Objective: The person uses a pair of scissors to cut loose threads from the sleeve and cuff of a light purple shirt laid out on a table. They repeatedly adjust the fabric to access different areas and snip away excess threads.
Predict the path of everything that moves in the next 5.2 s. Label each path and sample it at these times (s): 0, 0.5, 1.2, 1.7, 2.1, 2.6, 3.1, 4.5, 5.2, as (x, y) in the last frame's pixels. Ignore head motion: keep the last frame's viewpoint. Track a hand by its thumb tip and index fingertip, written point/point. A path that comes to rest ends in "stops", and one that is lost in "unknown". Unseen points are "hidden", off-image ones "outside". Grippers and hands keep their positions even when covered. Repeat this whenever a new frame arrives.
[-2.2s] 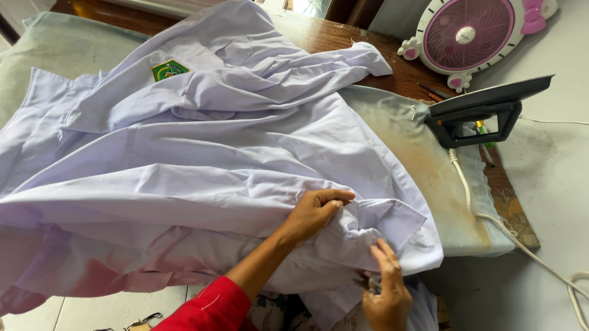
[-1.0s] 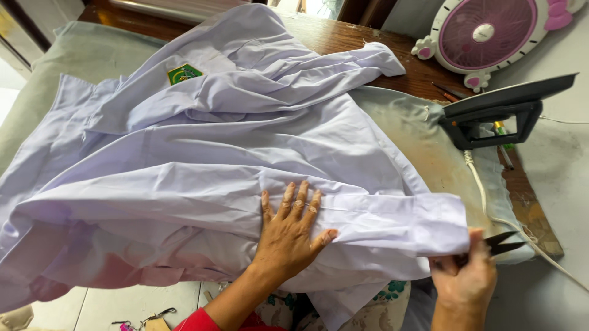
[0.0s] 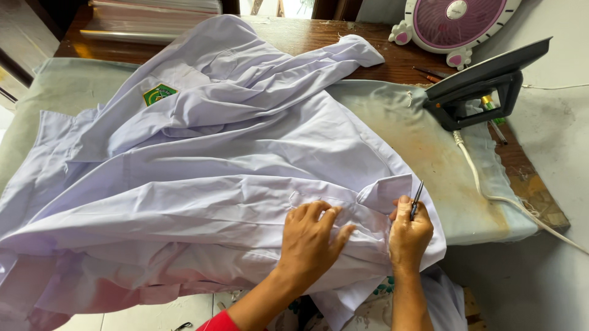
small black thread scissors: (415, 202) (400, 213) (374, 226) (369, 233) (369, 231) (364, 230) (364, 230) (363, 229) (393, 209)
left hand: (352, 226)/(339, 210) (344, 217)/(339, 219) (342, 220)/(344, 218) (343, 209)/(338, 219) (343, 214)/(334, 222) (338, 216)/(332, 220) (334, 219)/(329, 217) (335, 212)/(331, 216) (355, 217)/(364, 212)
right hand: (406, 199)/(395, 212) (390, 213)/(382, 214) (363, 223)/(358, 229) (364, 238)/(371, 229) (362, 233)/(365, 229) (357, 236)/(366, 226) (359, 234)/(365, 226) (356, 234)/(364, 224) (380, 210)/(375, 213)

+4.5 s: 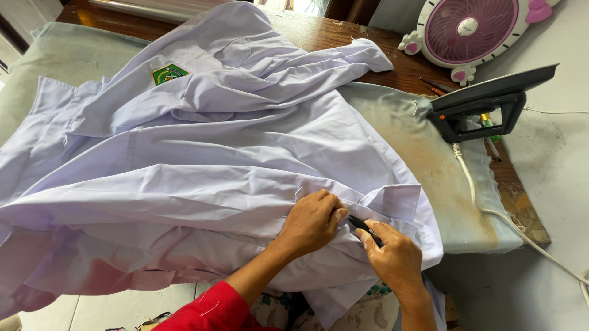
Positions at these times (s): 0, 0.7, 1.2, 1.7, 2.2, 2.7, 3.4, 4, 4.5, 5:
light purple shirt: (232, 157) (229, 160) (227, 154) (225, 156) (226, 157) (227, 156) (229, 168) (237, 179) (237, 183) (222, 186)
small black thread scissors: (365, 230) (398, 213) (380, 223) (363, 226) (377, 216) (363, 216) (363, 215) (334, 209) (378, 277) (323, 210)
left hand: (342, 210)/(336, 214) (361, 217)/(369, 213) (349, 206)/(347, 207) (342, 199)/(341, 202) (345, 198)/(345, 207) (349, 189)/(345, 193) (299, 198)/(296, 205) (292, 221)/(286, 229) (290, 221)/(284, 229) (285, 220)/(282, 220)
right hand: (359, 234)/(366, 225) (387, 212)/(380, 215) (373, 227)/(373, 208) (363, 231)/(357, 216) (374, 221)/(374, 206) (361, 222)/(360, 205) (352, 222)/(357, 206) (330, 214)/(328, 201) (365, 292)/(347, 298) (329, 220)/(325, 210)

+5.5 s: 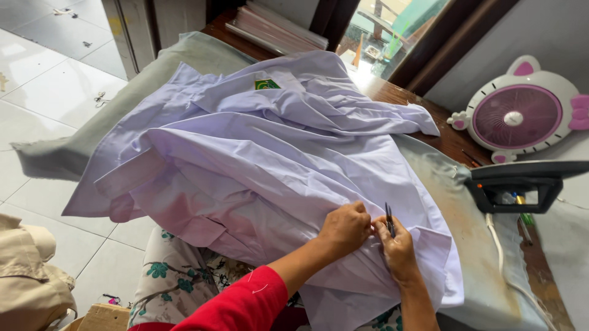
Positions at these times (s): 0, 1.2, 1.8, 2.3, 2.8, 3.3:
light purple shirt: (281, 170) (281, 164) (281, 164) (281, 159) (287, 154) (285, 138)
small black thread scissors: (389, 222) (381, 235) (374, 236) (416, 222) (406, 141) (425, 108)
left hand: (373, 227)/(366, 223) (354, 222)/(351, 227) (354, 219)/(355, 219) (375, 265)/(357, 274) (311, 122)/(312, 111) (306, 113)/(309, 109)
right hand: (377, 222)/(374, 225) (376, 240)/(373, 225) (373, 240)/(368, 226) (404, 217)/(395, 208) (405, 125)/(396, 126) (420, 96)/(416, 93)

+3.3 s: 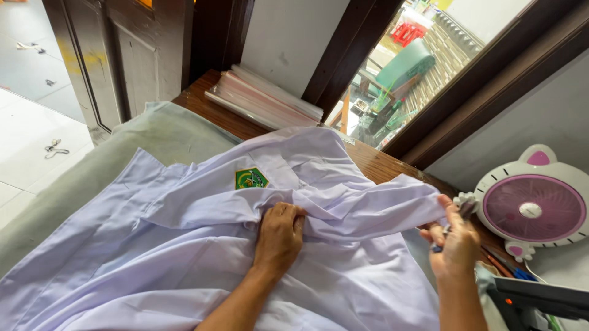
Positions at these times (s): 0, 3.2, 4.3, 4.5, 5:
light purple shirt: (271, 267) (270, 315) (269, 326) outside (269, 318)
small black thread scissors: (455, 223) outside outside outside outside
right hand: (447, 207)/(440, 200) outside outside outside outside

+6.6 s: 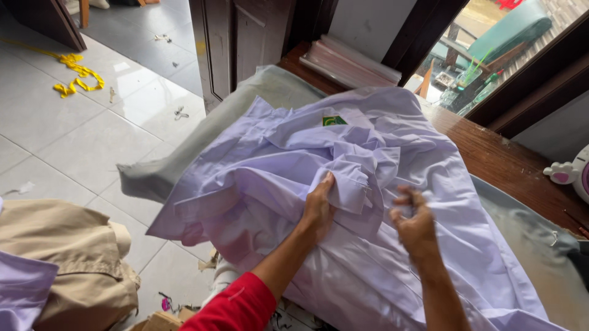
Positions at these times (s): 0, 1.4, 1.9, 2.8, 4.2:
light purple shirt: (341, 211) (344, 202) (342, 203) (346, 202) (349, 195)
small black thread scissors: (410, 204) (438, 218) (432, 215) (425, 211) (447, 198)
left hand: (334, 173)/(334, 169) (414, 201)/(393, 176) (407, 208)/(393, 189) (417, 207)/(400, 199) (421, 192)/(416, 196)
right hand: (389, 211)/(396, 189) (425, 207)/(425, 202) (422, 204)/(420, 205) (419, 202)/(416, 205) (428, 191)/(425, 198)

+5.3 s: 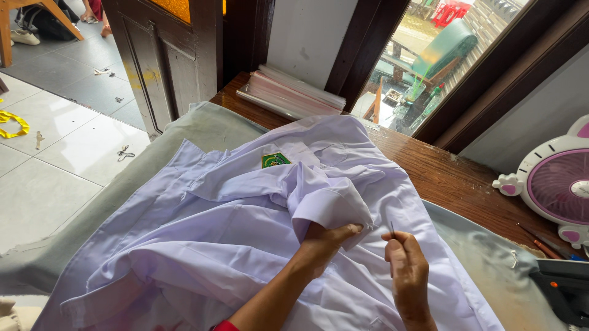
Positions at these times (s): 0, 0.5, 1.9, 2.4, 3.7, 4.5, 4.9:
small black thread scissors: (394, 235) (385, 245) (393, 255) (389, 249) (398, 242) (385, 245) (389, 246)
left hand: (361, 225)/(355, 223) (365, 231)/(361, 229) (362, 239)/(344, 231) (364, 238)/(342, 218) (365, 227)/(352, 221) (367, 233)/(356, 222) (368, 232)/(346, 213)
right hand: (393, 244)/(383, 240) (376, 247)/(378, 239) (377, 243)/(375, 258) (379, 239)/(380, 242) (386, 243)/(383, 238) (376, 242)/(376, 243) (379, 240)/(380, 246)

